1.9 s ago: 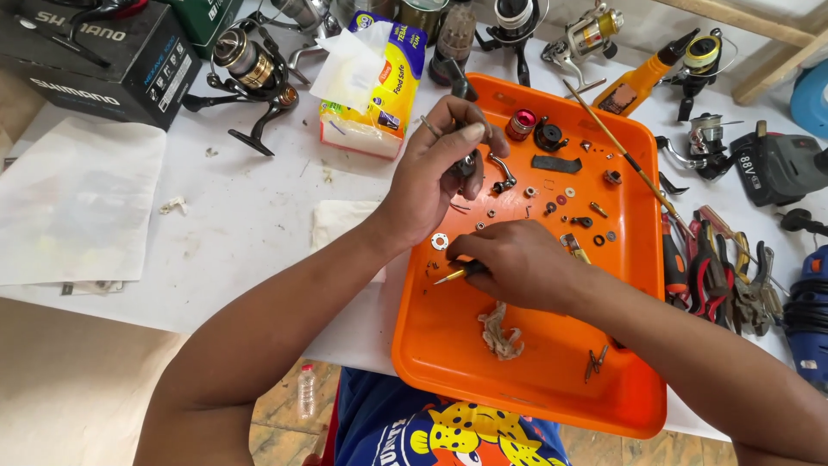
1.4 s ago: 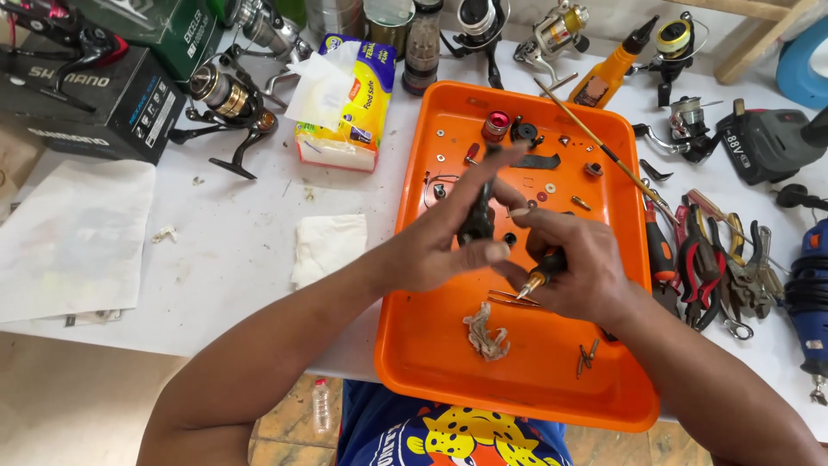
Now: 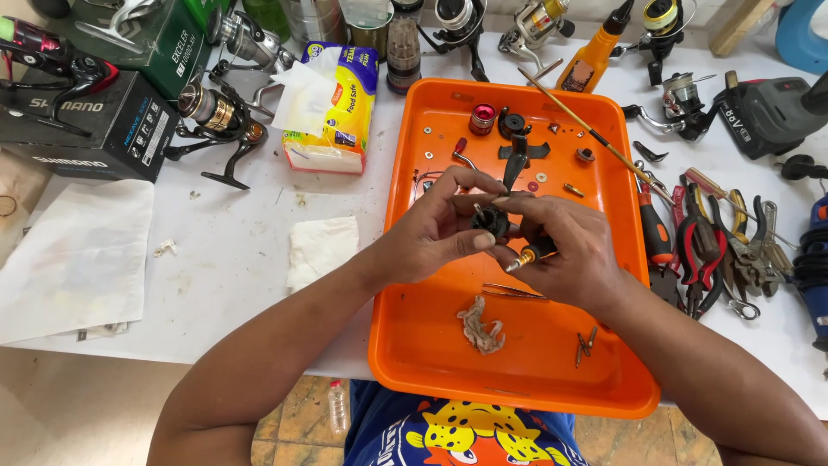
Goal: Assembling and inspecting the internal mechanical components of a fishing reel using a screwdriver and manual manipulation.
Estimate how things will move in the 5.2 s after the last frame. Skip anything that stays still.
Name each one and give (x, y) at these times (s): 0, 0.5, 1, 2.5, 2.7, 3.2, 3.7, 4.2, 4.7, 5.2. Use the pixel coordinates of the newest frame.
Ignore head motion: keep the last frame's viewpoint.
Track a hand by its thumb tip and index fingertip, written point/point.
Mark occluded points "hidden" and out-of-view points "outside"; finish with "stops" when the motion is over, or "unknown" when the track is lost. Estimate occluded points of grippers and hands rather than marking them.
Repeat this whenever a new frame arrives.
black fishing reel body: (492, 217) (492, 215) (489, 212) (457, 200) (459, 202) (455, 198) (449, 193) stops
black and gold screwdriver: (532, 254) (524, 254) (519, 259) (557, 217) (559, 214) (559, 214) (553, 212) (538, 232) (491, 334) (411, 327)
round black reel side cover: hidden hidden hidden (497, 215) (498, 216) (499, 213) (527, 232) (531, 262) stops
crumpled dirty tissue: (480, 326) (480, 326) (480, 326) (480, 326) (480, 326) (480, 326) (480, 326) (480, 326) (478, 342) (400, 331)
left hand: (489, 237)/(499, 185) (482, 228)/(499, 192) (488, 223)/(496, 184) (479, 210)/(486, 199) (482, 213)/(489, 202) (477, 206)/(486, 195) (440, 167)/(457, 156) (441, 168)/(462, 158) (412, 151)/(460, 149) (415, 154)/(465, 147)
right hand: (482, 243)/(497, 200) (484, 237)/(495, 202) (488, 230)/(502, 200) (501, 227)/(491, 184) (505, 226)/(492, 185) (511, 227)/(499, 186) (540, 233)/(535, 221) (532, 246)/(524, 232) (506, 338)/(492, 329) (426, 329)/(417, 311)

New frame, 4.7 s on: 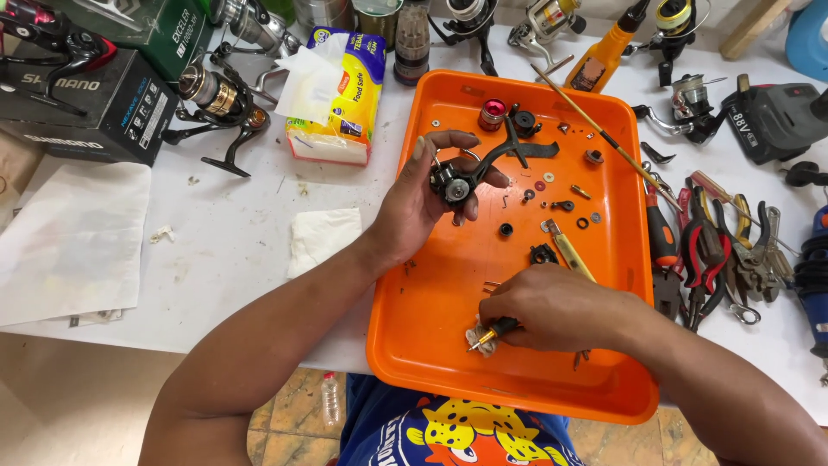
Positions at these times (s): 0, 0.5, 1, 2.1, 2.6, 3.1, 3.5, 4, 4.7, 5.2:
black fishing reel body: (457, 185) (461, 184) (480, 191) (502, 208) (498, 205) (487, 197) (478, 201) (475, 203) (473, 207) (465, 195)
black and gold screwdriver: (494, 331) (414, 322) (541, 227) (549, 234) (554, 229) (576, 220) (584, 218) (561, 229) (546, 234) (558, 223)
crumpled dirty tissue: (480, 339) (402, 326) (407, 318) stops
silver drive gear with shaft: (457, 189) (462, 188) (484, 193) (514, 215) (515, 215) (527, 208) (531, 210) (517, 214) (508, 218) (501, 202)
left hand: (423, 142)/(471, 142) (427, 146)/(476, 141) (468, 193)/(503, 142) (511, 233)/(515, 190) (507, 224)/(514, 186) (485, 208)/(496, 165) (471, 208)/(493, 161) (505, 234)/(501, 166) (506, 232)/(498, 168) (504, 217)/(491, 156)
right hand: (510, 335)/(495, 326) (429, 324)/(420, 306) (513, 226)/(511, 199) (516, 221)/(526, 206) (525, 220)/(530, 205) (537, 215)/(542, 202) (542, 216)/(545, 200) (528, 221)/(534, 207) (519, 231)/(522, 211) (525, 218)/(531, 203)

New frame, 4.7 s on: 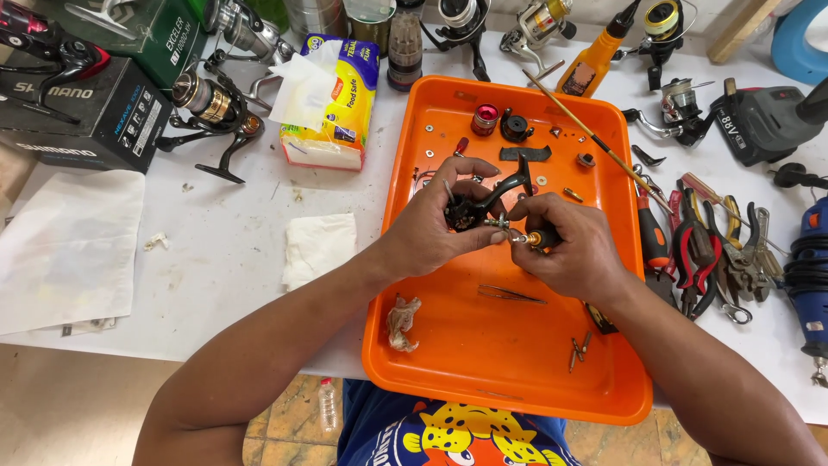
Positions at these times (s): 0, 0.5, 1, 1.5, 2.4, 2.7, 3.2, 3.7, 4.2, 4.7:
black fishing reel body: (466, 212) (458, 201) (445, 181) (445, 184) (444, 184) (444, 185) (446, 189) (451, 193) (465, 211) (464, 211)
black and gold screwdriver: (538, 238) (550, 227) (513, 236) (510, 234) (499, 251) (501, 254) (505, 247) (537, 238) (541, 248) (538, 248)
silver drive gear with shaft: (501, 223) (493, 208) (478, 183) (479, 183) (479, 183) (479, 185) (482, 188) (491, 198) (500, 221) (500, 222)
left hand: (498, 237)/(490, 174) (496, 222)/(482, 162) (477, 194)/(459, 143) (477, 195)/(459, 145) (478, 198)/(461, 145) (478, 197)/(461, 144) (480, 201)/(465, 147) (485, 211)/(473, 153) (497, 235)/(488, 169) (499, 235)/(488, 172)
right hand: (512, 235)/(515, 216) (518, 223)/(523, 208) (510, 241)/(501, 222) (503, 241)/(495, 219) (507, 262)/(497, 240) (506, 266)/(499, 245) (510, 256)/(497, 228) (514, 228)/(518, 219) stops

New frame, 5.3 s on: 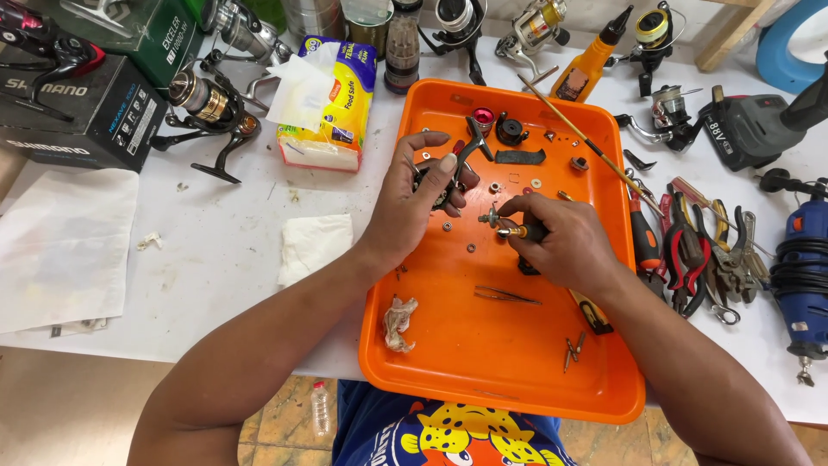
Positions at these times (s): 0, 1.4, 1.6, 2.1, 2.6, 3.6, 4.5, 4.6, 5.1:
black fishing reel body: (440, 185) (443, 194) (442, 195) (449, 191) (452, 192) (459, 203) (465, 213) (468, 223) (444, 223)
black and gold screwdriver: (523, 232) (447, 318) (406, 348) (542, 196) (555, 212) (544, 222) (531, 234) (540, 232) (506, 289)
crumpled dirty tissue: (400, 324) (400, 324) (391, 329) (496, 194) (504, 187) (507, 205) (496, 212) (498, 213) (392, 342)
silver drive gear with shaft: (492, 217) (478, 233) stops
left hand: (449, 163)/(448, 142) (437, 156)/(447, 141) (439, 157)/(448, 142) (475, 204)/(472, 143) (479, 207)/(478, 151) (492, 222)/(500, 189) (489, 214)/(488, 224) (470, 190)/(482, 193) (440, 163)/(479, 197)
right hand: (510, 232)/(505, 212) (438, 306)/(434, 292) (402, 333)/(394, 323) (519, 201)/(517, 181) (513, 189)/(515, 173) (515, 211)/(517, 190) (504, 217)/(506, 209) (506, 220)/(508, 210) (484, 291)/(464, 282)

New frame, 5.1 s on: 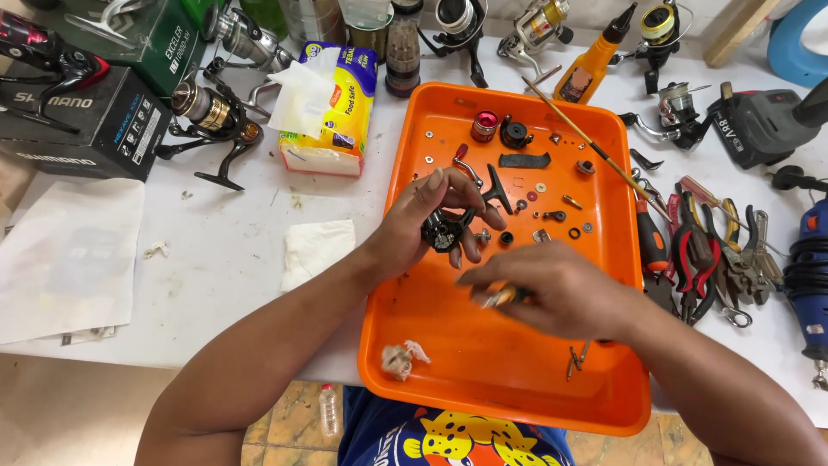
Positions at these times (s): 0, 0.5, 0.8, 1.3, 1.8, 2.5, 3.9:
black fishing reel body: (444, 230) (450, 246) (463, 219) (479, 209) (482, 211) (483, 216) (483, 219)
black and gold screwdriver: (507, 296) (532, 210) (555, 190) (574, 182) (551, 239) (529, 265) (528, 269)
left hand: (439, 170)/(480, 203) (446, 183)/(494, 197) (440, 171)/(496, 191) (464, 186)/(505, 195) (474, 201)/(502, 196) (472, 206)/(500, 197) (474, 219)/(503, 200)
right hand: (485, 299)/(465, 289) (511, 216)/(507, 217) (529, 190)/(523, 202) (548, 175)/(537, 184) (511, 222)/(522, 203) (499, 239)/(489, 215) (503, 241)/(490, 226)

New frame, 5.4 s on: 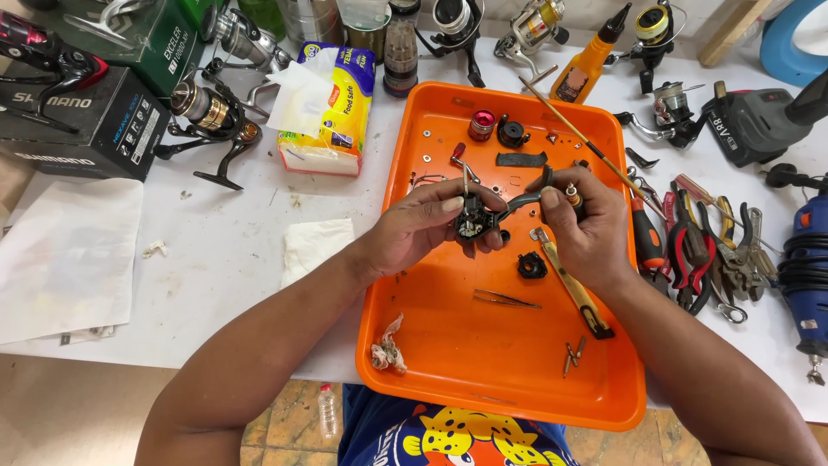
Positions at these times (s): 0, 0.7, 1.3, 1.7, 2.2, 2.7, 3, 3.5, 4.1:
black fishing reel body: (474, 220) (470, 230) (452, 201) (449, 198) (454, 199) (456, 199) (458, 210) (462, 218) (461, 203)
black and gold screwdriver: (573, 198) (552, 202) (517, 210) (502, 233) (506, 228) stops
left hand: (458, 200)/(499, 201) (473, 224)/(502, 225) (452, 189)/(477, 176) (454, 205)/(481, 182) (457, 213)/(487, 183) (461, 216)/(491, 184) (481, 235)/(503, 205) (482, 239)/(512, 196) (477, 221)/(504, 175)
right hand: (547, 190)/(535, 190) (525, 191)/(518, 190) (516, 221)/(503, 211) (494, 242)/(480, 233) (496, 232)/(489, 216) (494, 231)/(489, 213) (494, 231)/(499, 214) (496, 235)/(485, 220) (493, 237)/(499, 203)

